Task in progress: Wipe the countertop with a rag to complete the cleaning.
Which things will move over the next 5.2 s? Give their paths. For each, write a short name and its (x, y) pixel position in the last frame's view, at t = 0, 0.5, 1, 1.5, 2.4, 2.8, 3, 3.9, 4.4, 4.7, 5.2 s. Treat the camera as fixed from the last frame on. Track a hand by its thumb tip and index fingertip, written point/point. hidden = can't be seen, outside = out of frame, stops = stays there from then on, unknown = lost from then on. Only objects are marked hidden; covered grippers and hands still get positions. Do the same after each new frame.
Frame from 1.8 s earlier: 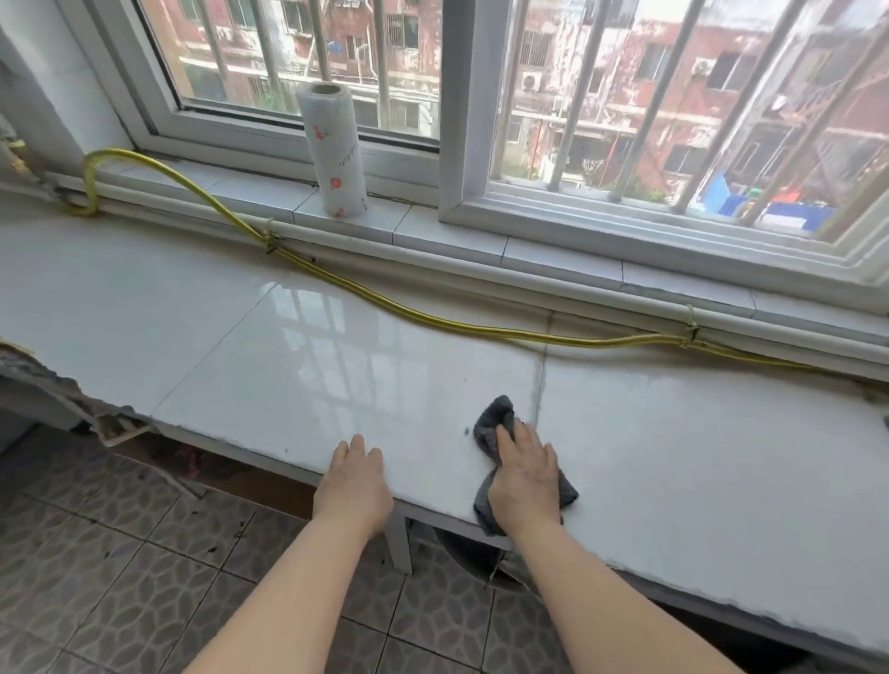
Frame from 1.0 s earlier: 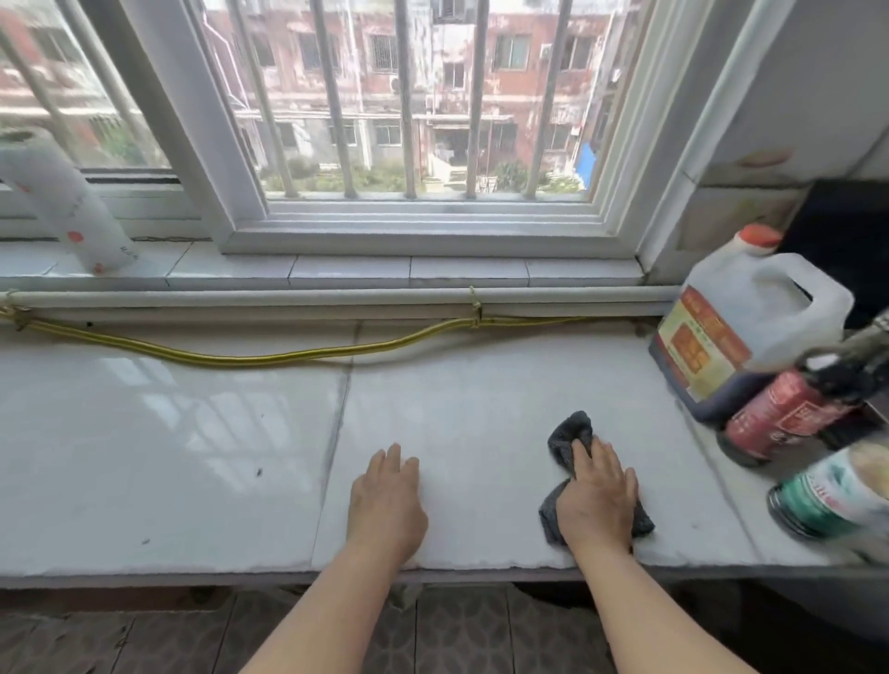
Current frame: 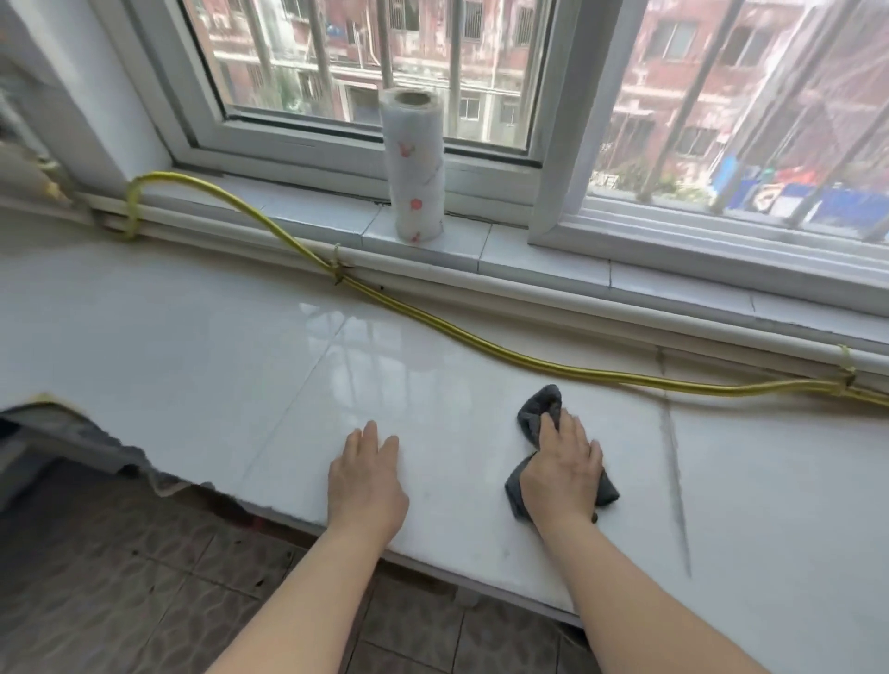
dark gray rag: (547, 452) (488, 419) (338, 476) (543, 569) (463, 537) (307, 489) (253, 476) (59, 419) outside outside outside
left hand: (381, 468)/(391, 424) (343, 453)/(363, 410) (270, 487)/(265, 448) (460, 593)/(439, 536) (379, 629)/(356, 578) (165, 604)/(165, 553) (94, 602)/(99, 555) outside outside outside outside
right hand: (549, 452)/(547, 407) (493, 415)/(491, 381) (321, 487)/(326, 458) (543, 616)/(528, 559) (458, 580)/(454, 542) (297, 517)/(302, 475) (233, 502)/(253, 459) (61, 409)/(45, 404) outside outside outside

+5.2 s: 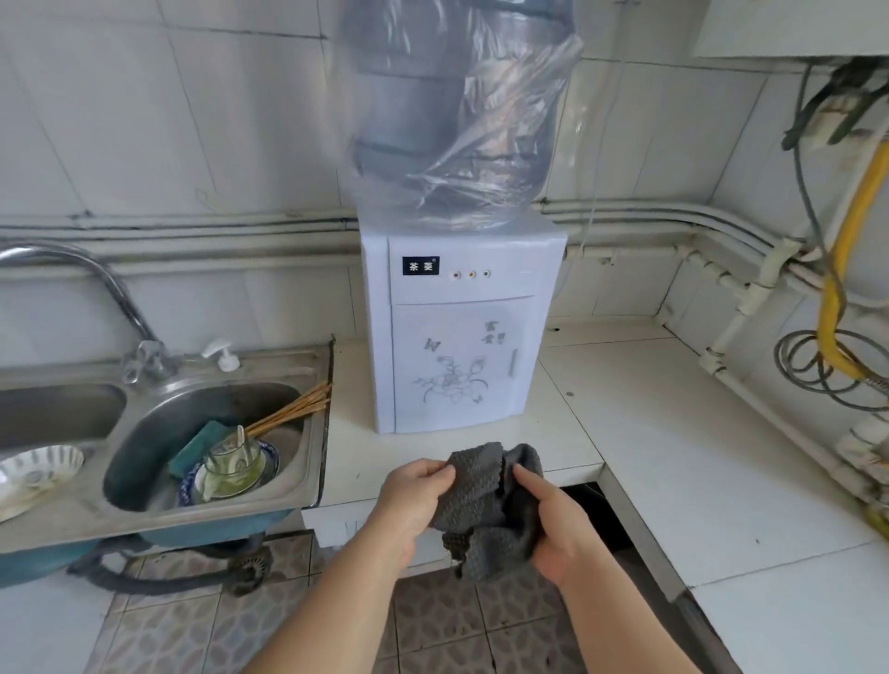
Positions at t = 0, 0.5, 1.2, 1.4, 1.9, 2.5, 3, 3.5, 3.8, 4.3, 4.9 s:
dark gray rag: (486, 506) (511, 511) (510, 540) (521, 546) (516, 524) (467, 447) (464, 446) (518, 432) hidden hidden hidden
left hand: (453, 465)/(461, 470) (472, 436)/(479, 455) (428, 498)/(441, 472) (476, 517)/(479, 470) (476, 486)/(473, 483) (472, 479)/(467, 447) (509, 451)/(504, 438) (660, 461)/(659, 448) (699, 468)/(700, 458) (716, 477)/(725, 466) (736, 494)/(743, 492)
right hand: (506, 472)/(485, 477) (537, 478)/(531, 469) (553, 487)/(511, 497) (564, 481)/(522, 489) (604, 504)/(566, 508) (508, 489)/(481, 446) (550, 447)/(534, 415) (740, 505)/(738, 473) (768, 541)/(754, 514) (792, 558)/(781, 528) (847, 599)/(844, 567)

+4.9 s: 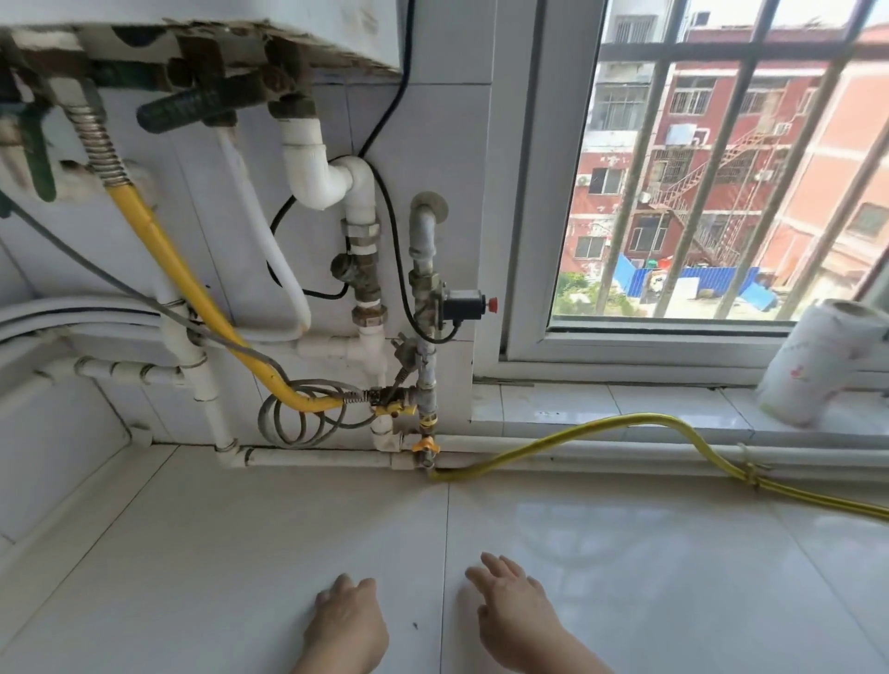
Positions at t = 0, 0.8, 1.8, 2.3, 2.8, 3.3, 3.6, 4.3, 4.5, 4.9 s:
yellow gas hose: (792, 491) (792, 491) (792, 491) (792, 491) (792, 491) (792, 491) (792, 491) (860, 526) (842, 519) (847, 505)
left hand: (370, 606)/(370, 578) (584, 587)/(570, 546) (854, 632)/(830, 586) (835, 603)/(821, 574) outside outside outside outside outside outside
right hand: (490, 599)/(465, 560) (696, 588)/(661, 546) outside outside outside outside outside outside outside outside

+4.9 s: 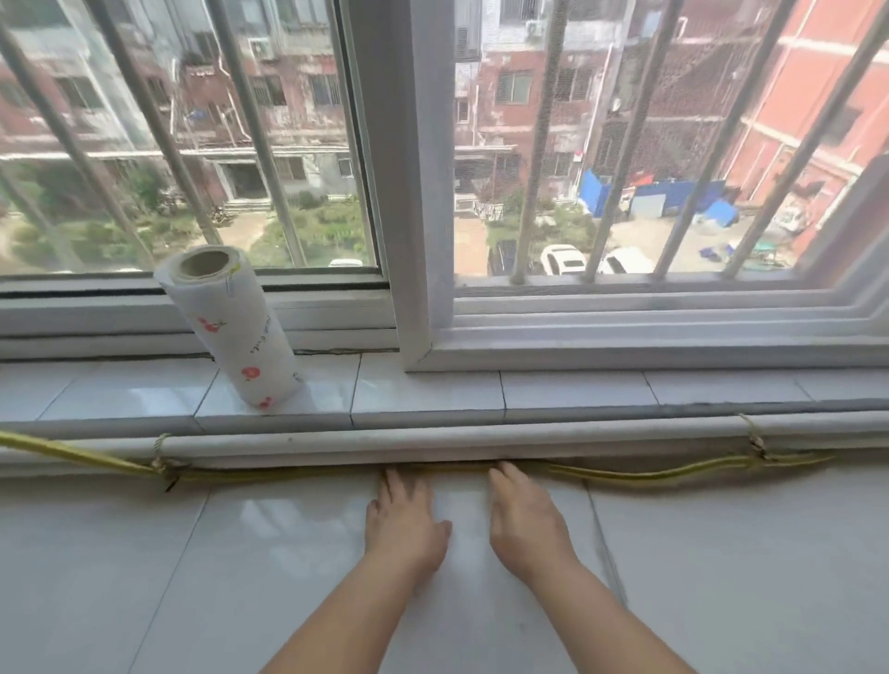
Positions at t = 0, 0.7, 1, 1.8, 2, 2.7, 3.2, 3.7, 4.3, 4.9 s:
yellow gas hose: (438, 467) (458, 465) (456, 461) (430, 468) (427, 467) (419, 467) outside stops
left hand: (446, 511)/(416, 469) (452, 500)/(417, 462) (450, 500)/(418, 462) (339, 435)/(317, 458) (366, 411)/(323, 450) (414, 480)/(378, 465) (458, 543)/(423, 501) (515, 645)/(484, 577) outside/(782, 632) outside
right hand: (500, 500)/(490, 464) (584, 498)/(576, 477) (574, 492)/(580, 460) (623, 419)/(636, 454) (617, 410)/(627, 443) (577, 479)/(597, 457) (584, 561)/(602, 518) outside/(695, 641) outside outside

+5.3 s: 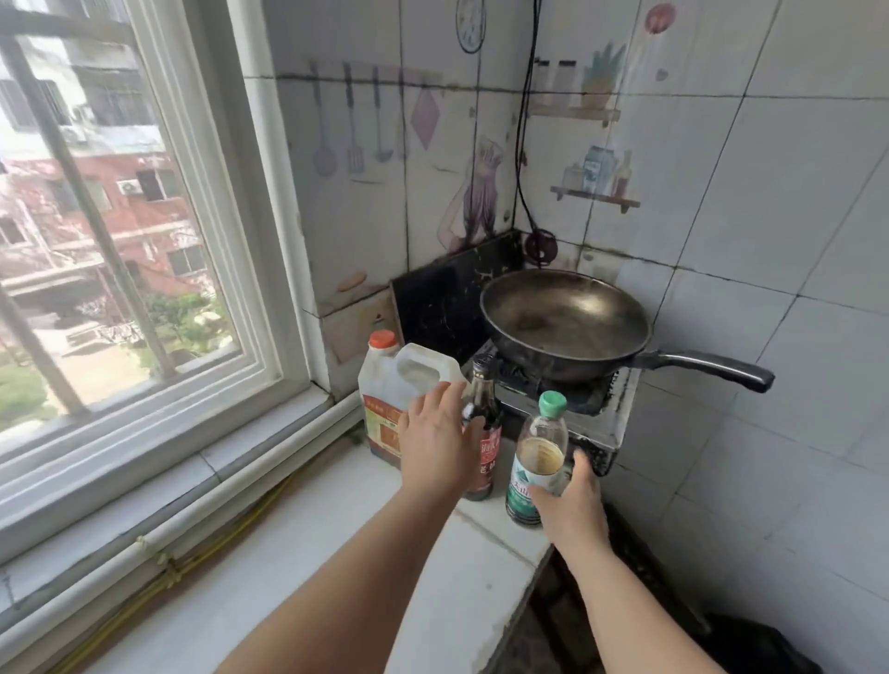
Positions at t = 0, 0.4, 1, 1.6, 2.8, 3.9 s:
dark sauce bottle with red label: (482, 438) (479, 440) (468, 451) (473, 444) (467, 447) (465, 443)
clear plastic bottle with green cap: (538, 463) (535, 458) (512, 467) stops
left hand: (478, 410)/(462, 375) (501, 378)/(491, 342) (487, 377)/(482, 360) (487, 375)/(491, 356) (482, 374)/(491, 360) (411, 412)/(397, 385)
right hand: (531, 483)/(577, 450) (510, 465)/(547, 439) (492, 476)/(517, 457) (490, 471)/(515, 451) (488, 486)/(517, 458) (475, 528)/(472, 535)

